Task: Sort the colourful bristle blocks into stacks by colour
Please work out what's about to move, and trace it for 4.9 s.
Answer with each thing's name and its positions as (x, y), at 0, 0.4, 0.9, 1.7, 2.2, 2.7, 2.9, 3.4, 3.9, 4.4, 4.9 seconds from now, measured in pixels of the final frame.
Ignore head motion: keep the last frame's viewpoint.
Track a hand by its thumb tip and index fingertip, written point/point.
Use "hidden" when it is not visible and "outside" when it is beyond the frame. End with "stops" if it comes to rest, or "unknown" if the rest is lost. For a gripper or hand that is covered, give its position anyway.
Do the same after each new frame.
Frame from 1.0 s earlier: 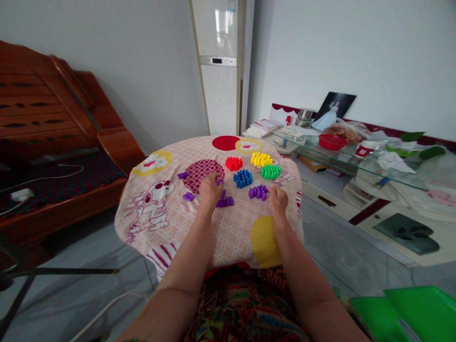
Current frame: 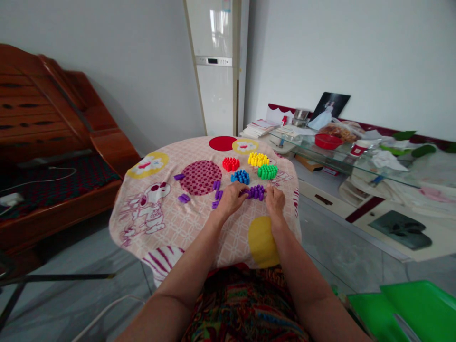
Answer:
purple bristle block: (179, 177) (179, 177) (195, 177) (225, 177) (242, 194) (246, 194) hidden hidden hidden hidden hidden
purple bristle block: hidden hidden hidden hidden hidden hidden (255, 206) (255, 206) (256, 205) (256, 203) (253, 196)
left hand: (246, 195)/(250, 192) (252, 198)/(255, 196) (191, 172)/(188, 163) (225, 179)/(226, 177) (243, 200)/(242, 195) (243, 201)/(242, 201) (245, 202)/(243, 197) (248, 201)/(245, 195) stops
right hand: (270, 186)/(265, 194) (270, 186)/(265, 193) (270, 186)/(265, 194) (270, 186)/(264, 193) (270, 185)/(265, 194) (270, 186)/(265, 195) (270, 186)/(265, 193) (270, 186)/(265, 193) (254, 207)/(260, 207) (256, 206)/(258, 206) (253, 201)/(253, 195)

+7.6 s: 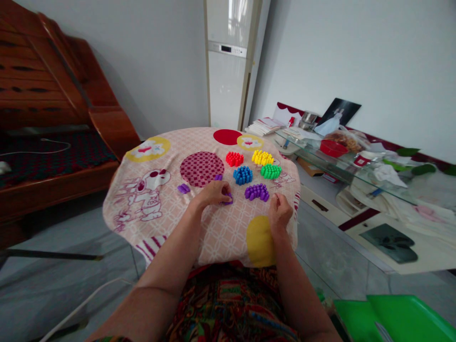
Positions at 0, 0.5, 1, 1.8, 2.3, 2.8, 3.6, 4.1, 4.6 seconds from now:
purple bristle block: (219, 177) (219, 177) (219, 177) (219, 177) (219, 177) (219, 177) (220, 179) (241, 188) (252, 196)
purple bristle block: (229, 199) (250, 201) (260, 199) hidden hidden hidden hidden hidden hidden
purple bristle block: (217, 199) (217, 199) (217, 199) (229, 202) (236, 203) (254, 203) hidden hidden hidden
left hand: (229, 200)/(229, 196) (249, 204)/(251, 199) (231, 187)/(233, 186) (228, 203)/(227, 199) (242, 199)/(240, 200) (248, 203)/(242, 206) (220, 184)/(224, 178) (241, 192)/(244, 187) (252, 201)/(256, 198)
right hand: (275, 197)/(272, 196) (252, 202)/(248, 200) (265, 199)/(260, 198) (259, 201)/(254, 200) (238, 210)/(237, 202) (259, 204)/(257, 204) (270, 202)/(267, 200) stops

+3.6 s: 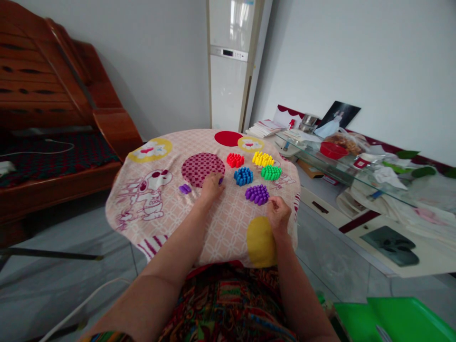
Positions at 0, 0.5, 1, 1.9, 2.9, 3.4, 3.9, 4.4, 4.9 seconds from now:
purple bristle block: (185, 189) (185, 189) (185, 189) (196, 181) (253, 186) hidden hidden hidden hidden
purple bristle block: (221, 180) (242, 188) (253, 196) hidden hidden hidden hidden hidden hidden
stack of purple blocks: (256, 195) (256, 195) (256, 195) (256, 195) (256, 195) (256, 195) (205, 175) (208, 177) (195, 181)
stack of blue blocks: (243, 176) (243, 176) (243, 176) (243, 176) (243, 176) (243, 176) (241, 173) (240, 176) (213, 182)
stack of green blocks: (271, 173) (271, 173) (271, 173) (271, 173) (271, 173) (271, 173) (271, 173) (268, 173) (220, 175)
left hand: (221, 184)/(224, 178) (242, 192)/(244, 188) (252, 202)/(257, 198) (198, 182)/(199, 182) (251, 182)/(254, 184) unknown
right hand: (271, 203)/(268, 200) (272, 202)/(270, 200) (273, 203)/(271, 199) (273, 203)/(271, 200) (273, 204)/(270, 200) (277, 200)/(278, 194) (223, 169)/(226, 163) (273, 163)/(274, 162) (221, 163)/(219, 160)

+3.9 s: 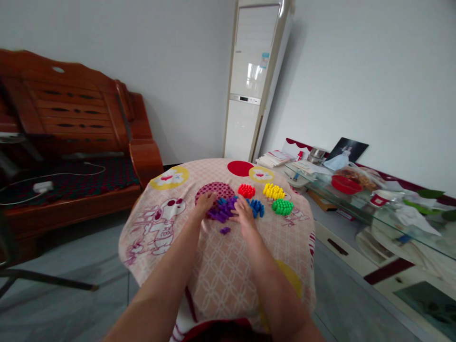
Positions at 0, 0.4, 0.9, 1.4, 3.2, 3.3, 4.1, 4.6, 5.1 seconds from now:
stack of purple blocks: (222, 212) (222, 211) (208, 212) (207, 217) hidden hidden hidden hidden hidden
stack of blue blocks: (254, 207) (252, 208) (225, 213) (224, 222) hidden hidden hidden hidden hidden
stack of green blocks: (282, 207) (280, 207) (233, 206) (231, 216) hidden hidden hidden hidden hidden
right hand: (237, 203)/(240, 196) (286, 198)/(286, 195) (235, 196)/(233, 191) (270, 185)/(271, 184) (215, 197)/(209, 195) (218, 210)/(211, 204) (244, 193)/(242, 190) (222, 193)/(219, 190) (232, 174)/(231, 171)

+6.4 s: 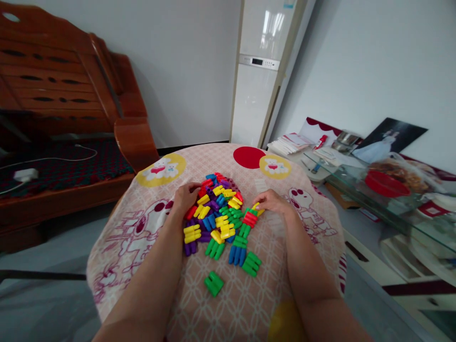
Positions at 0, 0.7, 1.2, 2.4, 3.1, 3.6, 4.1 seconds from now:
yellow bristle block: (258, 208) (301, 192) stops
yellow bristle block: hidden hidden hidden (228, 198) (239, 187) (299, 191) (298, 196)
right hand: (257, 209)/(253, 206) (301, 195)/(301, 194) (279, 182)/(277, 184) (224, 201)/(231, 200) (242, 189)/(242, 188) (303, 191)/(303, 190) (301, 191)/(302, 189)

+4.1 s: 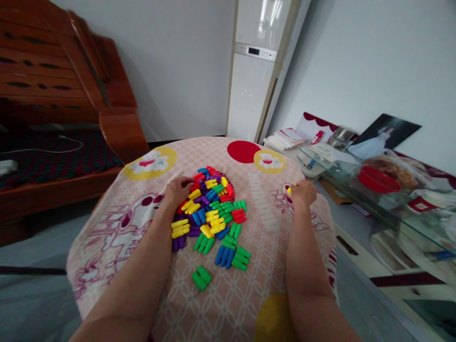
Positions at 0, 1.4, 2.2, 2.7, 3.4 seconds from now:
yellow bristle block: (212, 216) (217, 212) (288, 192) stops
left hand: (191, 184)/(194, 181) (192, 185)/(194, 182) (191, 185)/(194, 181) (191, 184)/(194, 182) (214, 191)/(216, 192)
right hand: (294, 186)/(295, 185) (222, 212)/(223, 211) (292, 193)/(293, 194) (292, 189)/(293, 189) (224, 194)/(219, 183)

